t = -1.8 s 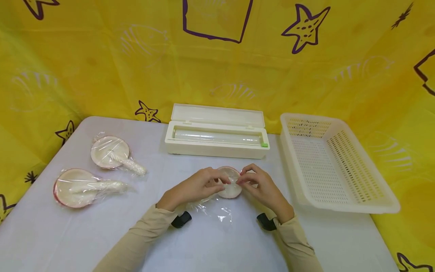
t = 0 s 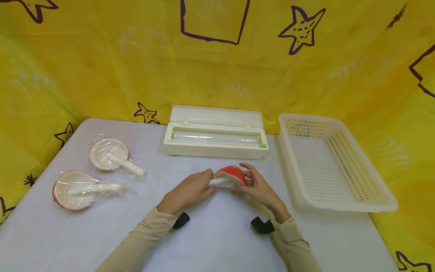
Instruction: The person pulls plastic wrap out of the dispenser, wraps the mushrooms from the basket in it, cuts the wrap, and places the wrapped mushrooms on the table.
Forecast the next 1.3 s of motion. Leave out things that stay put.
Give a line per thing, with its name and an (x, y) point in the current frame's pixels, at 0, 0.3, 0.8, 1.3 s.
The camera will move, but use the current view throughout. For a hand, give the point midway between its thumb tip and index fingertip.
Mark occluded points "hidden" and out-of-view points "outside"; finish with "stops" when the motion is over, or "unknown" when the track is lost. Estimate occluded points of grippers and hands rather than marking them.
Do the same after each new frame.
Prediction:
red-capped mushroom in plastic wrap: (229, 178) (229, 177) (228, 182) (228, 186)
left hand: (210, 187) (209, 185) (208, 188) (201, 189)

